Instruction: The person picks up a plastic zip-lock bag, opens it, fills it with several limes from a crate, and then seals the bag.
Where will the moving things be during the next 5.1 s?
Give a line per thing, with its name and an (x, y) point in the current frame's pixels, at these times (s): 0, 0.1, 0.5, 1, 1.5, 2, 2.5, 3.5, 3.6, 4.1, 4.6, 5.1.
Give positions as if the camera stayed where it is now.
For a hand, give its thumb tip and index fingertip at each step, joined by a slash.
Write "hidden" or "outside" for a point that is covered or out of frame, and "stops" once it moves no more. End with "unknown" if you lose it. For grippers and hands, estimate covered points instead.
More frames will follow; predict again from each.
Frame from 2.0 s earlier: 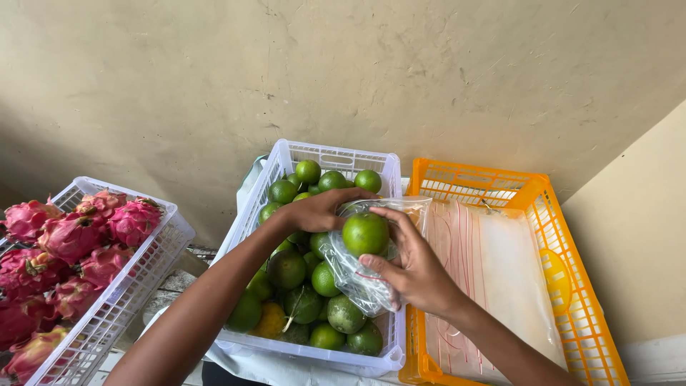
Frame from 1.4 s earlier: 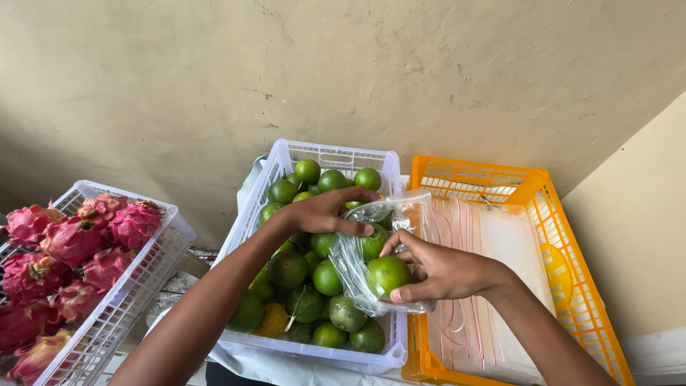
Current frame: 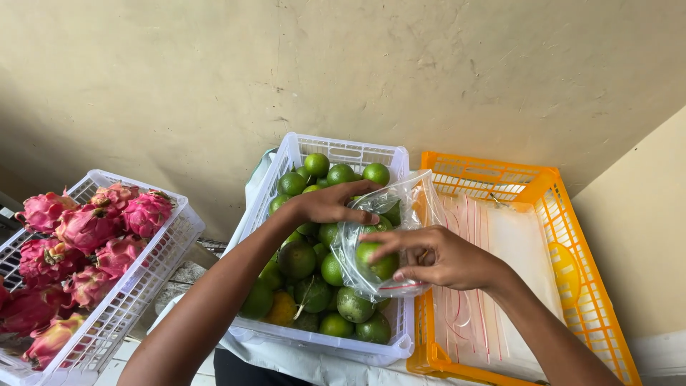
light green lime: (376, 258) (372, 259) (368, 262) (377, 250) (374, 265) (369, 281) (368, 284) (372, 285) (370, 286) (369, 287) (367, 289) (367, 293)
left hand: (376, 221)/(384, 192) (375, 222)/(383, 193) (381, 224)/(388, 193) (382, 222)/(391, 193) (377, 222)/(381, 188) (377, 220)/(385, 191) (368, 215)/(376, 195) (375, 225)/(384, 196) (377, 225)/(384, 197) (384, 202)/(391, 181) (355, 179)/(361, 183) (360, 191)/(368, 186)
right hand: (394, 283)/(373, 240) (392, 277)/(380, 233) (387, 268)/(391, 259) (407, 269)/(394, 242) (361, 296)/(380, 280) (373, 314)/(367, 262) (381, 304)/(383, 265) (445, 193)/(431, 150) (421, 215)/(418, 158) (437, 191)/(419, 168) (433, 203)/(430, 160) (419, 205)/(414, 196)

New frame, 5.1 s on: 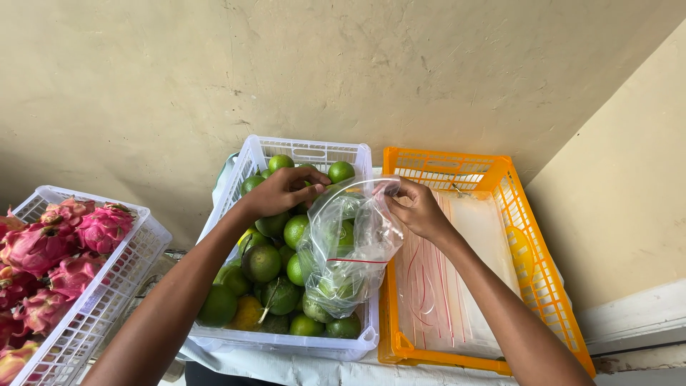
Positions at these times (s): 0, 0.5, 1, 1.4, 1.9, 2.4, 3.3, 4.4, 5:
clear zip-lock bag: (350, 244) (381, 232) (389, 227) (398, 226) (344, 210) (344, 194) (373, 162) (375, 171) (387, 172)
light green lime: (336, 289) (347, 301) (346, 301) (351, 299) (339, 287) (335, 281) (336, 258) (340, 232) (337, 243)
bright green lime: (339, 236) (342, 250) (344, 251) (346, 248) (348, 243) (345, 239) (380, 243) (381, 229) (386, 222)
dark green lime: (343, 208) (344, 213) (352, 209) (355, 211) (360, 213) (366, 216) (429, 266) (421, 243) (415, 246)
left hand: (321, 189)/(330, 184) (316, 201)/(329, 202) (352, 299)/(329, 244) (387, 276)/(344, 254) (287, 147)/(312, 141) (236, 103)/(259, 104) (229, 38)/(245, 48) (340, 157)/(342, 174) (337, 155)/(345, 171)
right hand: (380, 199)/(375, 190) (424, 161)/(426, 162) (425, 162)/(429, 165) (427, 162)/(427, 168) (425, 159)/(416, 142) (459, 139)/(449, 135) (494, 97)/(481, 104) (424, 177)/(413, 176) (454, 157)/(443, 158)

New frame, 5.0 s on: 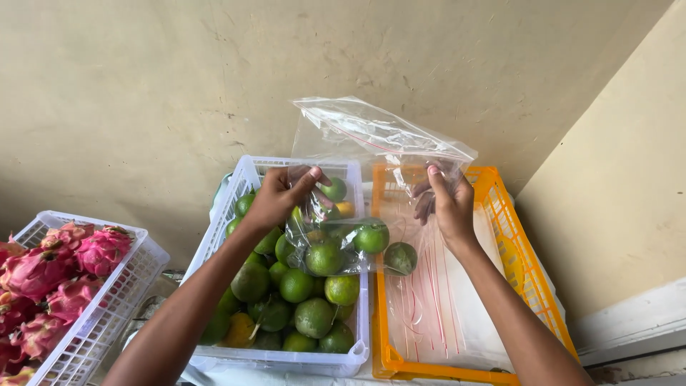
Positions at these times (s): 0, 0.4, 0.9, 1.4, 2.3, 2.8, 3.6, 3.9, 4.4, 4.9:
clear zip-lock bag: (370, 188) (375, 180) (373, 194) (379, 212) (364, 212) (361, 210) (364, 217) (365, 217) (361, 217) (342, 227)
left hand: (320, 173)/(329, 188) (309, 165)/(315, 167) (302, 162)/(312, 164) (292, 164)/(306, 166) (295, 154)/(306, 192) (303, 171)/(301, 144) (307, 181)/(307, 166) (304, 172)/(302, 162) (301, 174)/(301, 167) (309, 181)/(311, 178)
right hand: (434, 170)/(425, 172) (468, 157)/(464, 161) (462, 176)/(488, 157) (510, 164)/(488, 154) (430, 177)/(437, 172) (441, 168)/(483, 144) (451, 168)/(456, 159) (454, 165)/(465, 155) (448, 169)/(468, 153) (323, 187)/(322, 177)

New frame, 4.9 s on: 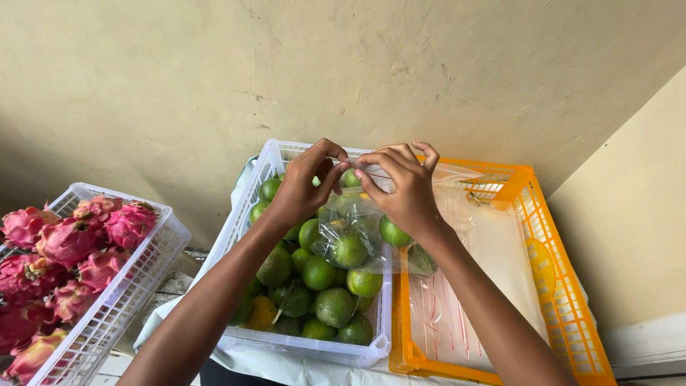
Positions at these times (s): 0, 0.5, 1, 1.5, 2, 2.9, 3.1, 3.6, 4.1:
clear zip-lock bag: (375, 218) (369, 226) (378, 219) (384, 220) (390, 218) (387, 220) stops
left hand: (344, 167)/(346, 164) (354, 184)/(353, 177) (348, 181)/(349, 173) (354, 185)/(359, 177) (362, 189)/(368, 182) (358, 184)/(362, 181) (356, 184)/(358, 180) (356, 181)/(358, 183) (360, 188)/(361, 177)
right hand: (358, 174)/(358, 164) (361, 178)/(363, 177) (371, 182)/(373, 176) (371, 184)/(371, 183) stops

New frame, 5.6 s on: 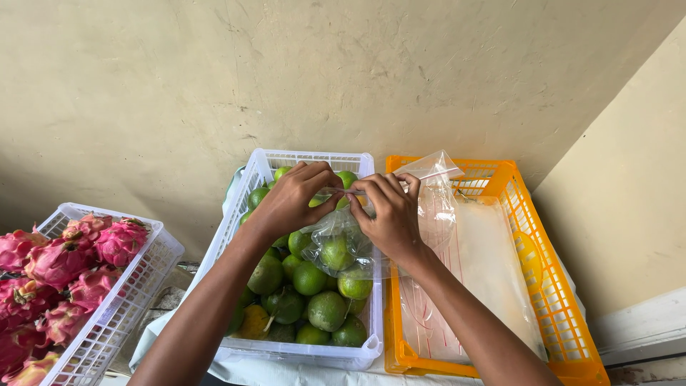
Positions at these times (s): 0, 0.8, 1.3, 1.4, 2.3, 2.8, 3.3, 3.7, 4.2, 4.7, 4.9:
left hand: (342, 195)/(339, 191) (331, 180)/(328, 179) (347, 192)/(346, 189) (346, 190)/(344, 190) (342, 186)/(341, 186) (338, 189)/(334, 185) (344, 187)/(337, 193) (344, 185)/(334, 191) (343, 184)/(332, 188) (344, 191)/(334, 187) (350, 194)/(341, 191)
right hand: (350, 192)/(351, 189) (361, 183)/(362, 178) (360, 187)/(362, 185) (360, 188)/(362, 185) (354, 186)/(355, 182) (360, 184)/(359, 182) (355, 185)/(356, 183) (350, 189)/(354, 185) (354, 186)/(356, 181) stops

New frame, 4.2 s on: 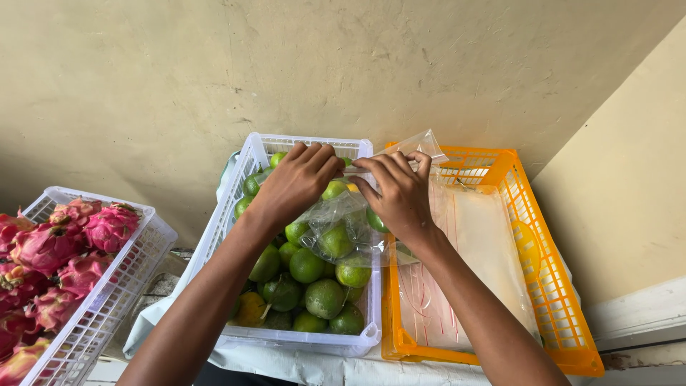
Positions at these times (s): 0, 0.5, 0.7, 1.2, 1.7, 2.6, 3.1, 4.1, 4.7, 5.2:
clear zip-lock bag: (360, 209) (359, 211) (358, 211) (359, 209) (359, 211) (358, 213) (356, 213) (354, 214) (355, 215) (348, 216)
left hand: (341, 170)/(330, 174) (343, 177)/(332, 173) (348, 181)/(339, 178) (341, 172)/(335, 176) (347, 177)/(341, 178) (348, 176)/(343, 173) (343, 170)/(341, 174) (346, 172)/(347, 171) (347, 174)/(348, 173) (337, 304)/(342, 286)

